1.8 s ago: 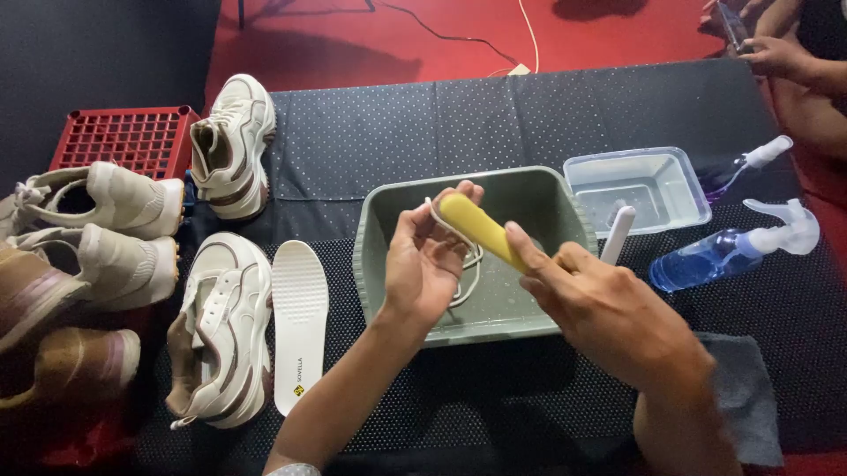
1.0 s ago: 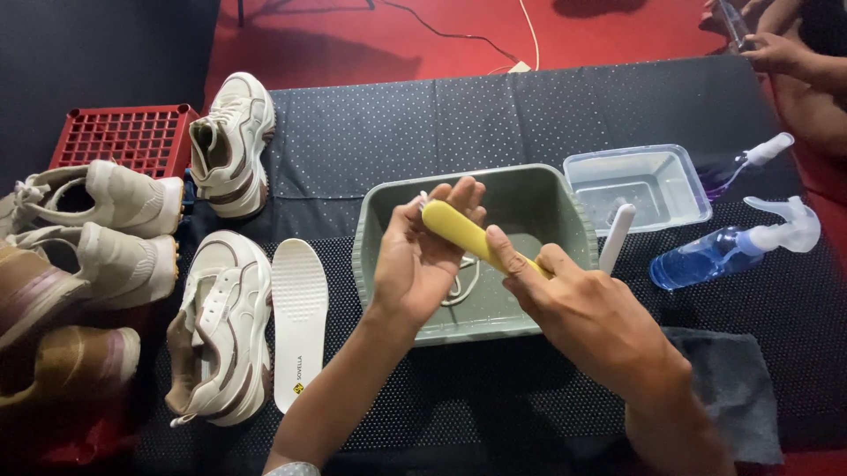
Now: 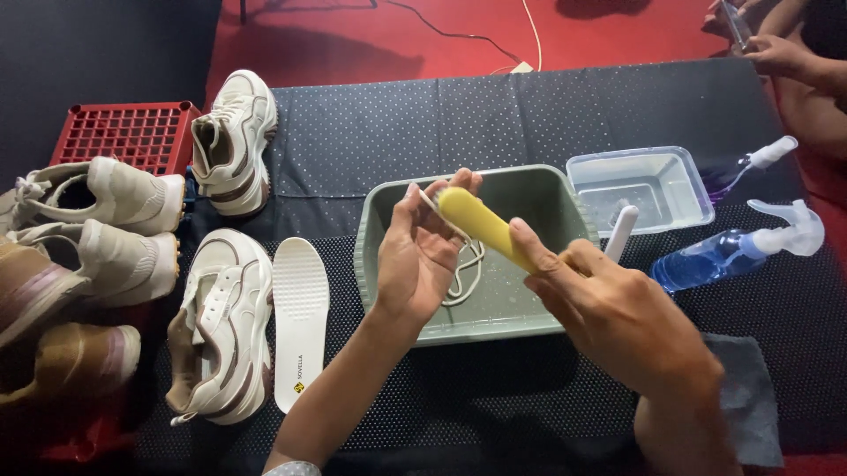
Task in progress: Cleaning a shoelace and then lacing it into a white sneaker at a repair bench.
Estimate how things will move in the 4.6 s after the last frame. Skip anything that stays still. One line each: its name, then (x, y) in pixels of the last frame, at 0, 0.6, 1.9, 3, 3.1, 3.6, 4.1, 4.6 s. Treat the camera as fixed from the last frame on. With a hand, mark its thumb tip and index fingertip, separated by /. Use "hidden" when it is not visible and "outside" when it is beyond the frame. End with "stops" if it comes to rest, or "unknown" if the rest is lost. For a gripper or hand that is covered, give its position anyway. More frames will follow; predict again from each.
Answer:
yellow scrub brush: (500, 235) (505, 238) (487, 227) (500, 230) (474, 241) (490, 233) (505, 244) (507, 261)
left hand: (412, 188)/(441, 184) (424, 197)/(458, 178) (439, 206)/(477, 187) (428, 199)/(467, 176) (423, 205)/(470, 177) (425, 198)/(470, 174) (407, 192)/(439, 179) (417, 196)/(459, 177)
right hand: (533, 290)/(515, 232) (536, 297)/(520, 231) (512, 285)/(503, 215) (516, 289)/(521, 209) (492, 293)/(489, 222) (518, 292)/(517, 219) (539, 293)/(524, 229) (538, 309)/(520, 244)

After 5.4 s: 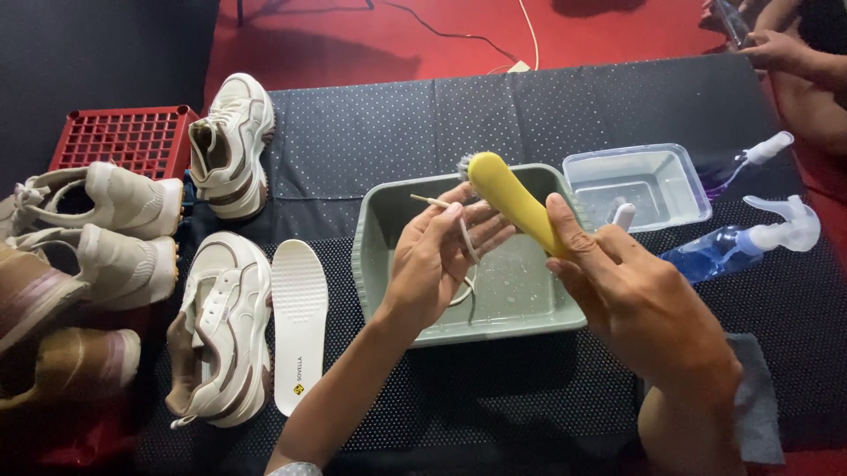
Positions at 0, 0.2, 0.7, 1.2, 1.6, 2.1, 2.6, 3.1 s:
yellow scrub brush: (532, 218) (487, 225) (491, 242) (641, 230) (667, 241) (644, 245) (640, 275) (640, 275)
white shoelace: (470, 258) (472, 271) (467, 273) (449, 263) (455, 265) (458, 261) (459, 267) (458, 273)
left hand: (458, 207)/(480, 184) (439, 199)/(494, 185) (420, 191)/(471, 168) (435, 188)/(462, 173) (435, 191)/(471, 179) (475, 201)/(489, 200) (479, 212)/(497, 225) (480, 219)/(496, 233)
right hand: (554, 271)/(551, 201) (517, 278)/(507, 213) (516, 297)/(505, 226) (658, 281)/(657, 206) (658, 283)/(693, 232) (615, 287)/(659, 251) (523, 256)/(518, 219) (491, 207)/(484, 204)

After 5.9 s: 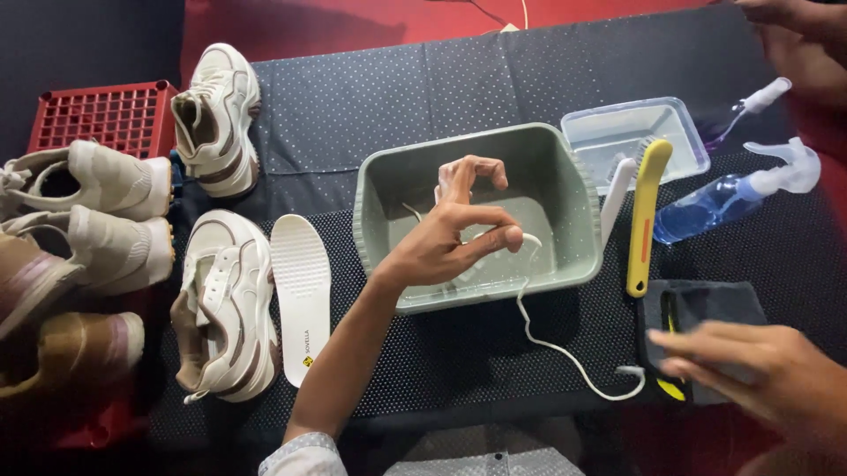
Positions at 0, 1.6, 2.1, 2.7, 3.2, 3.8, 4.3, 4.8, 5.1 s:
white shoelace: (528, 324) (684, 267) (665, 323) (643, 387) (555, 342) (555, 317) (527, 332) (507, 331) (526, 331)
gray-green plastic basin: (478, 218) (478, 218) (478, 218) (478, 218) (478, 218) (478, 218) (478, 218) (461, 218) (454, 171)
left hand: (518, 237)/(517, 250) (475, 218)/(474, 227) (476, 230)/(456, 239) (541, 327)/(567, 282) (459, 381)/(466, 385) (311, 359)/(325, 367) (332, 315)/(358, 327) (408, 337)/(423, 346) (381, 333)/(404, 344)

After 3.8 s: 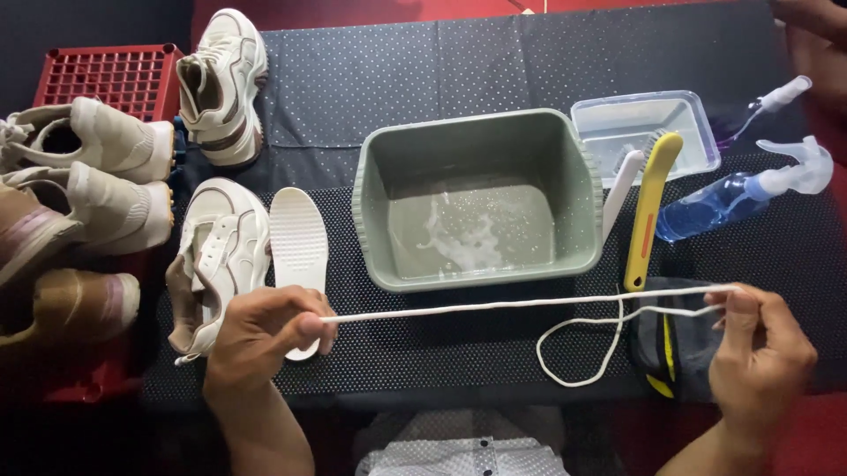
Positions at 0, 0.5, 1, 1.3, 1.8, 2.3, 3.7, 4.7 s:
white shoelace: (569, 301) (539, 315) (518, 312) (537, 315) (532, 315) (528, 315) (558, 311) (456, 307)
gray-green plastic basin: (478, 201) (478, 201) (478, 197) (474, 149) (468, 126) stops
gray and yellow cloth: (686, 337) (686, 337) (686, 337) (686, 337) (686, 337) (686, 337) (474, 363) (512, 338)
left hand: (321, 323)/(333, 333) (342, 284)/(367, 298) (418, 311)/(432, 322) (390, 306)/(411, 320) (407, 304)/(423, 312) (398, 296)/(409, 286) (476, 368)/(467, 363) (386, 297)/(417, 303)
right hand: (737, 290)/(713, 297) (751, 306)/(764, 290) (525, 280)/(506, 251) (523, 217)/(498, 205) (516, 195)/(492, 184) (681, 266)/(703, 241) (485, 379)/(486, 331) (512, 343)/(517, 320)

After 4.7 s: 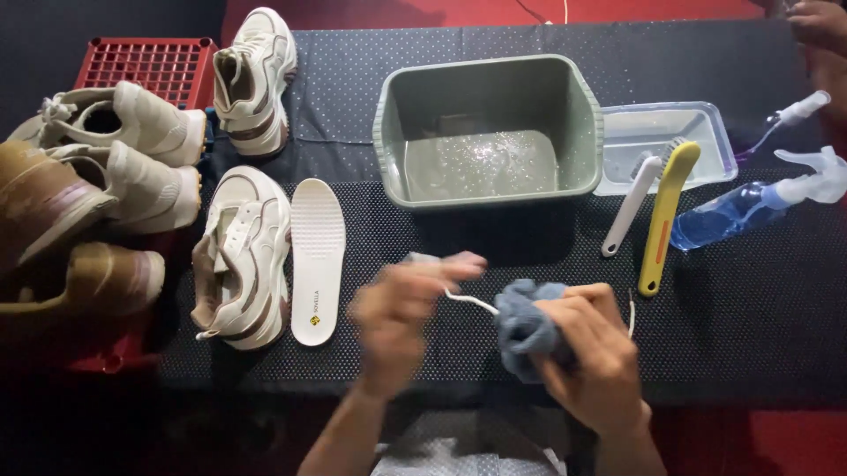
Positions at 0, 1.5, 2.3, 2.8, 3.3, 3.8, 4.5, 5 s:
white shoelace: (476, 301) (117, 366) (298, 281) (315, 279) (320, 285) (322, 287) (322, 308) (337, 287)
gray and yellow cloth: (533, 331) (795, 351) (523, 282) (480, 304) (488, 299) (491, 310) (487, 313) (496, 321)
left hand: (412, 287)/(439, 295) (11, 370)/(30, 389) (361, 281)/(394, 228) (437, 264)/(428, 242) (446, 271)/(438, 266) (411, 273)/(397, 250) (419, 358)/(413, 356) (419, 292)/(415, 282)
right hand: (529, 340)/(534, 319) (825, 355)/(838, 360) (595, 272)/(559, 255) (504, 297)/(517, 268) (550, 280)/(546, 276) (600, 289)/(604, 269) (591, 344)/(582, 334) (571, 267)/(550, 250)

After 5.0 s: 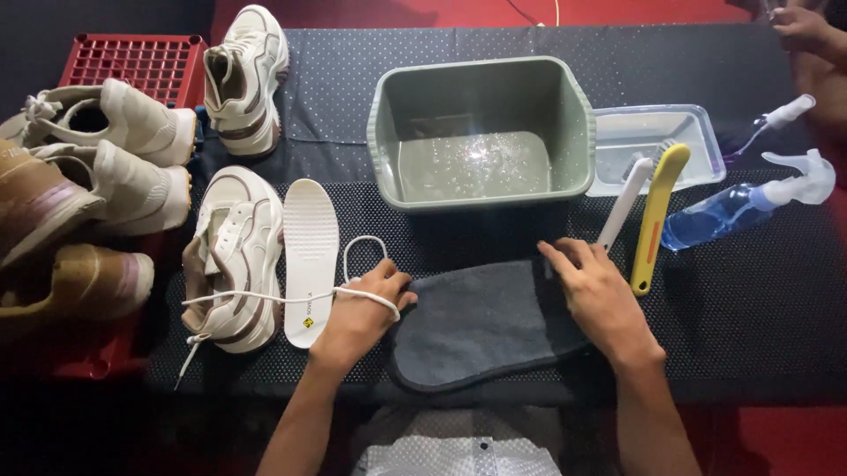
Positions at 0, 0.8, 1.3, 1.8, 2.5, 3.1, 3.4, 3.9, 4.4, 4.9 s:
white shoelace: (331, 291) (367, 285) (573, 300) (645, 290) (761, 264) (785, 267) (748, 262) (747, 263) (721, 292) (723, 287)
gray and yellow cloth: (490, 324) (499, 294) stops
white sneaker without lace: (234, 258) (234, 258) (234, 258) (234, 258) (234, 258) (236, 262) (233, 277) (252, 235) (456, 245) (462, 253)
left hand: (413, 296)/(409, 285) (453, 254)/(481, 242) (253, 260)/(254, 277) (391, 276)/(405, 297) (288, 331)/(262, 300) (245, 337)/(226, 314) (223, 318)/(200, 311) (268, 329)/(222, 371) (471, 347)/(468, 377) (468, 368)/(452, 348)
right hand: (564, 270)/(544, 253) (462, 309)/(462, 300) (826, 336)/(822, 347) (730, 268)/(724, 229) (653, 319)/(643, 310) (637, 322)/(629, 307) (627, 320)/(619, 307) (624, 319)/(617, 304) (771, 318)/(762, 293) (707, 303)/(747, 287)

